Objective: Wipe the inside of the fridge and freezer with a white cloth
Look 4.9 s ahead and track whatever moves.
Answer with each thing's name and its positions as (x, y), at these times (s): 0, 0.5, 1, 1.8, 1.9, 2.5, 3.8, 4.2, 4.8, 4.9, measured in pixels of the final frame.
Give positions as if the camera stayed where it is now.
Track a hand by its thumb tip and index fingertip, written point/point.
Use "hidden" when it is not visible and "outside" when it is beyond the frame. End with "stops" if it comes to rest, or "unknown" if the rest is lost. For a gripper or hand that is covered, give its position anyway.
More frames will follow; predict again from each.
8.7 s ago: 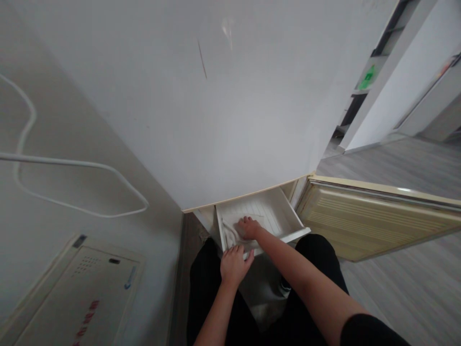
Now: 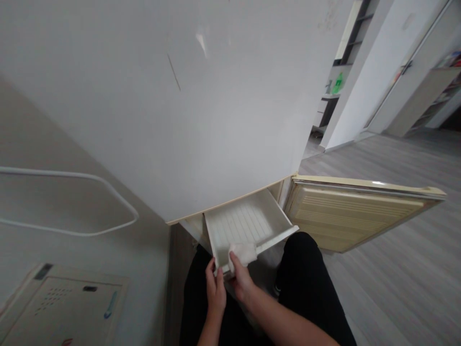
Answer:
white cloth: (243, 254) hidden hidden (235, 269) (235, 271) (246, 283) (231, 269) (252, 269) (314, 252) (318, 256)
white plastic freezer drawer: (246, 228) (245, 231) (242, 222) (237, 208) stops
left hand: (216, 269)/(213, 260) (230, 269)/(213, 258) (226, 265)/(205, 259) (227, 266)/(223, 260) (228, 266)/(226, 261) (241, 272)/(237, 270) (261, 262)/(263, 260) (280, 262)/(276, 250) (250, 230)/(251, 233) (240, 224)/(241, 226)

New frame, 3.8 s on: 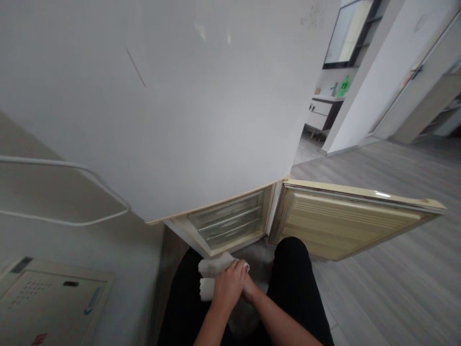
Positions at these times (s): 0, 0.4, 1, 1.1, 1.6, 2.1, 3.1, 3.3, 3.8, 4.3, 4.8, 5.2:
white cloth: (215, 273) (235, 274) (303, 260) (307, 265) (298, 258) (298, 258) (295, 256) stops
white plastic freezer drawer: (230, 228) (230, 228) (230, 228) (230, 228) (231, 222) (233, 228) (237, 241) stops
left hand: (245, 267)/(248, 265) (263, 270)/(262, 256) (240, 232)/(241, 235) (230, 226)/(232, 228) (228, 217)/(230, 217) (233, 233)/(233, 234) (240, 260)/(248, 263) stops
right hand: (230, 269)/(227, 274) (260, 253)/(252, 269) (313, 244)/(299, 242) (315, 245)/(301, 243) (307, 240)/(291, 239) (305, 239)/(295, 240) (302, 237)/(291, 238) (302, 236)/(287, 236) stops

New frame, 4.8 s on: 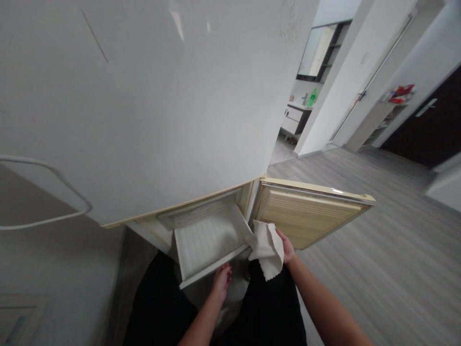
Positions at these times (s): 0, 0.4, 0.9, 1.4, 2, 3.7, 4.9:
white cloth: (267, 248) (267, 249) (267, 249) (267, 249) (267, 248) (214, 231) (216, 234)
left hand: (231, 268)/(229, 266) (232, 270)/(229, 266) (232, 270)/(229, 266) (231, 270)/(229, 266) (230, 271)/(229, 266) (206, 286)/(203, 273) (200, 294)/(197, 279)
right hand: (275, 231)/(261, 232) (274, 231)/(261, 232) (274, 231)/(261, 233) (274, 231)/(261, 232) (275, 231)/(261, 232) (215, 222)/(211, 227) (216, 238)/(221, 220)

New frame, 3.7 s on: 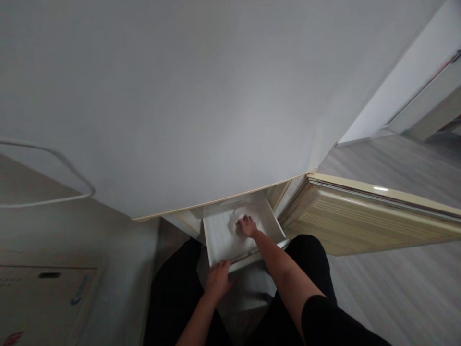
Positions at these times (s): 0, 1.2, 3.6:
white cloth: (241, 223) (242, 225) (238, 247)
left hand: (232, 278)/(230, 264) (227, 286)/(223, 268) (233, 280)/(225, 267)
right hand: (242, 214)/(238, 217) (242, 229)/(247, 210) (248, 248)/(251, 244)

